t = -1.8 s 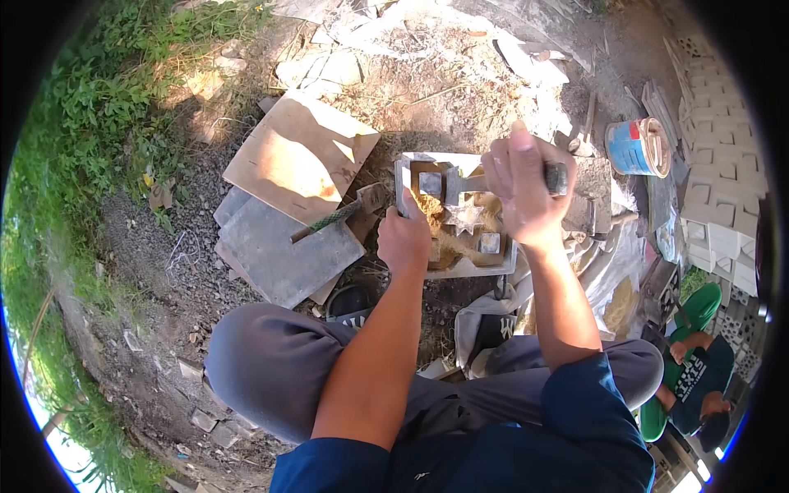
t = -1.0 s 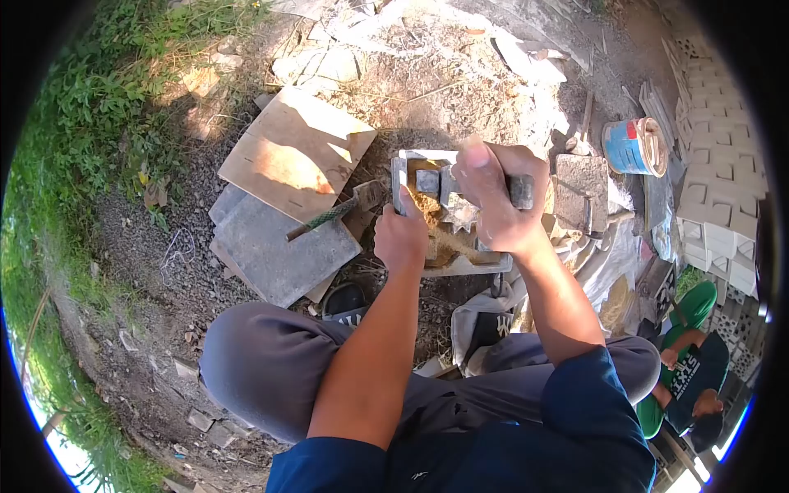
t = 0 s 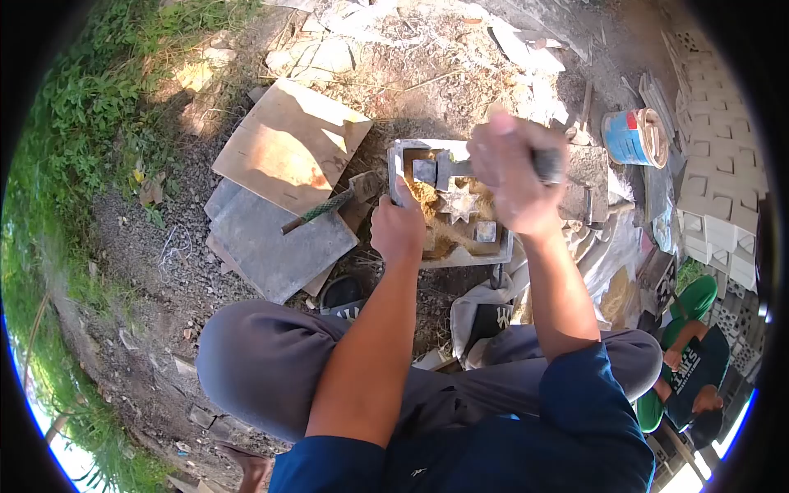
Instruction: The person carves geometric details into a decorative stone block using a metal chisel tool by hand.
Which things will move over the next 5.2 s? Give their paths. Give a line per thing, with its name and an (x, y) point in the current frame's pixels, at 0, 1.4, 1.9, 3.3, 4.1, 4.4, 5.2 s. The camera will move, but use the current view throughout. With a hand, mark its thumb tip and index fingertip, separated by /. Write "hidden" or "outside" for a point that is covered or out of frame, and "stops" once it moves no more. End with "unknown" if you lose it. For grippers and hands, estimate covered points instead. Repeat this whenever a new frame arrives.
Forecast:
flat metal chisel tool: (496, 168) (495, 152) (532, 197) (484, 211) (433, 213) (448, 229) (483, 210)
right hand: (488, 116)/(493, 172) (482, 98)/(488, 149) (703, 274)/(612, 208) (558, 174)/(523, 220) (488, 176)/(471, 228) (542, 201)/(501, 248) (588, 149)/(532, 193)

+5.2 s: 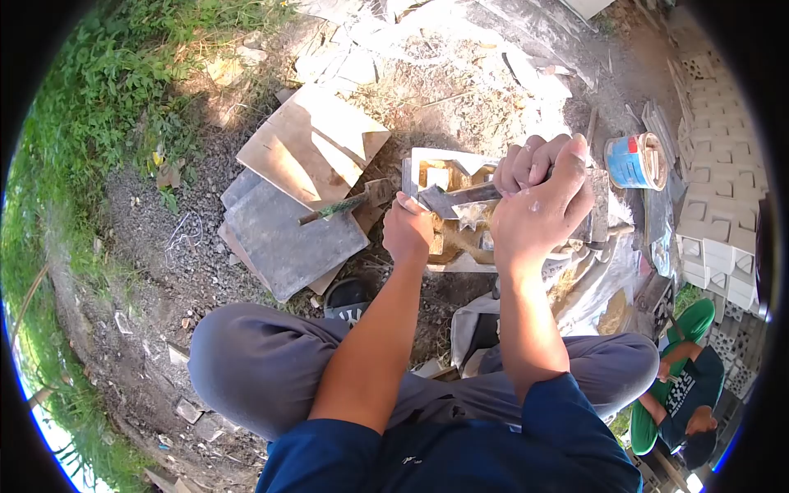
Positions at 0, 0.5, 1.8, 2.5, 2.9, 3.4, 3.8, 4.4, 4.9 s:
flat metal chisel tool: (496, 191) (449, 185) (452, 184) (458, 201) (469, 203) (483, 199) (497, 204) (494, 221) (493, 234)
left hand: (403, 196)/(407, 207) (405, 197)/(407, 207) (405, 196)/(408, 207) (405, 196)/(407, 208) (402, 196)/(407, 207) (406, 195)/(408, 206) (403, 193)/(409, 198) (403, 189)/(418, 191) (407, 188)/(426, 181)
right hand: (582, 141)/(537, 178) (493, 121)/(468, 165) (494, 129)/(481, 174) (498, 192)/(485, 218) (503, 167)/(490, 205) (518, 159)/(498, 195) (548, 165)/(522, 205) (553, 187)/(525, 215) (571, 215)/(530, 227)

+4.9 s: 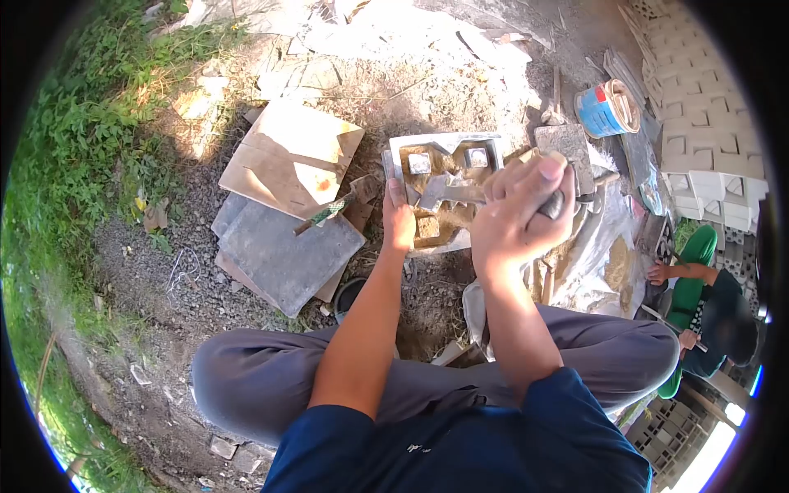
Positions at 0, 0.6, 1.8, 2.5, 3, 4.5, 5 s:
flat metal chisel tool: (487, 196) (475, 195) (497, 219) (514, 218) (525, 211) (447, 135) (440, 123)
left hand: (392, 178)/(408, 169) (394, 180)/(401, 167) (395, 178)/(401, 173) (388, 181)/(388, 177) (521, 228)/(511, 217) (451, 100)/(456, 133) (442, 93)/(453, 122)
right hand: (556, 161)/(520, 183) (523, 160)/(503, 193) (520, 200)/(509, 228) (527, 201)/(522, 211) (572, 183)/(519, 189) (626, 131)/(597, 136) (496, 166)/(506, 148)

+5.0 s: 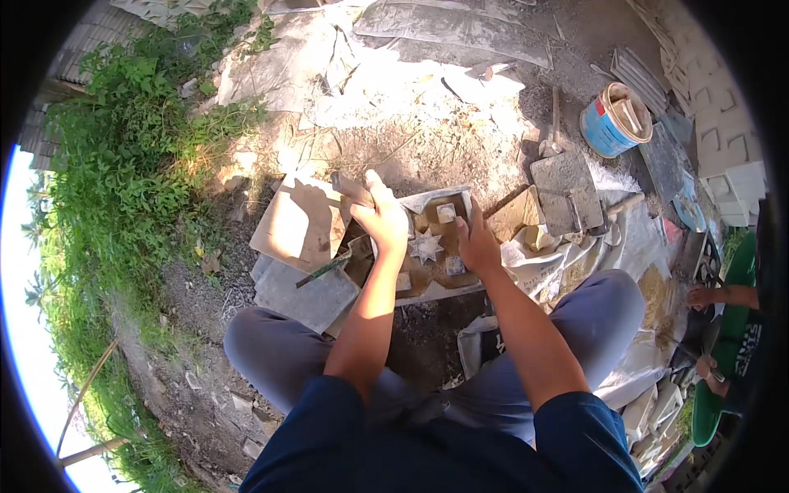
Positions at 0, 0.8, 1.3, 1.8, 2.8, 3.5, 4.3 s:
flat metal chisel tool: (369, 201) (392, 206) (370, 238) (371, 265) (374, 246) (360, 245) (349, 249)
left hand: (367, 175)/(383, 197) (401, 176)/(399, 191) (324, 207)/(355, 223) (372, 234)/(385, 261) (378, 216)/(390, 242) (364, 215)/(374, 246) (355, 215)/(360, 251)
right hand: (460, 220)/(475, 198) (464, 219)/(473, 217) (464, 218)/(473, 225) stops

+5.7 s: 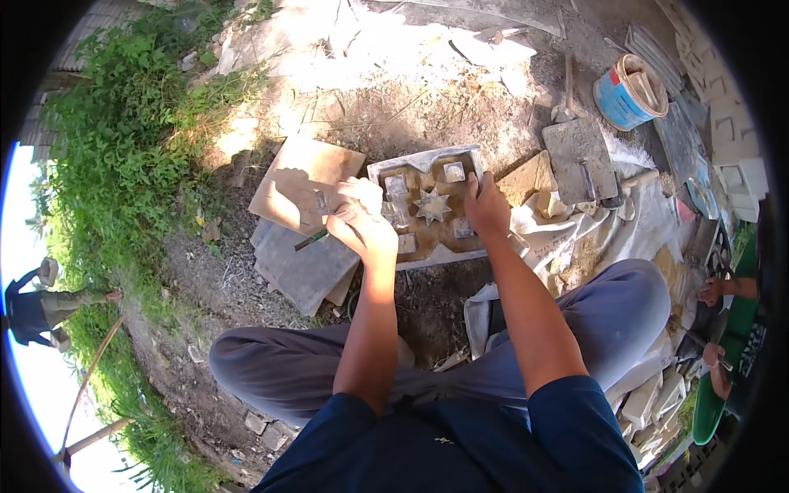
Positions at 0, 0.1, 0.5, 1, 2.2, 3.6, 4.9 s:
flat metal chisel tool: (357, 201) (357, 203) (352, 203) (358, 214) (358, 204) (362, 202) (349, 184)
left hand: (345, 198)/(364, 198) (344, 205)/(358, 209) (303, 221)/(352, 197) (331, 214)/(361, 210) (354, 195)/(358, 196) (346, 195)/(369, 205) (326, 150)/(347, 172)

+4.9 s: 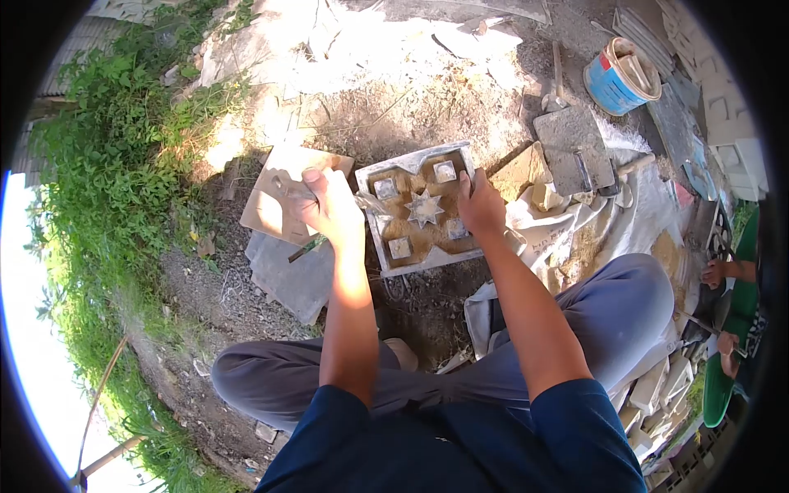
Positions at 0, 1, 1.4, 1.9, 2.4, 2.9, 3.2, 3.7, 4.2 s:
flat metal chisel tool: (333, 197) (288, 184) (308, 195) (314, 176) (311, 149) (306, 159) (306, 167) (314, 143) (306, 139)
left hand: (306, 165)/(330, 184) (250, 153)/(274, 183) (286, 155)/(294, 167) (297, 128)/(323, 158) (306, 110)/(322, 139) (286, 125)/(308, 144) (287, 123)/(311, 143) (309, 103)/(329, 133) (296, 100)/(315, 131)

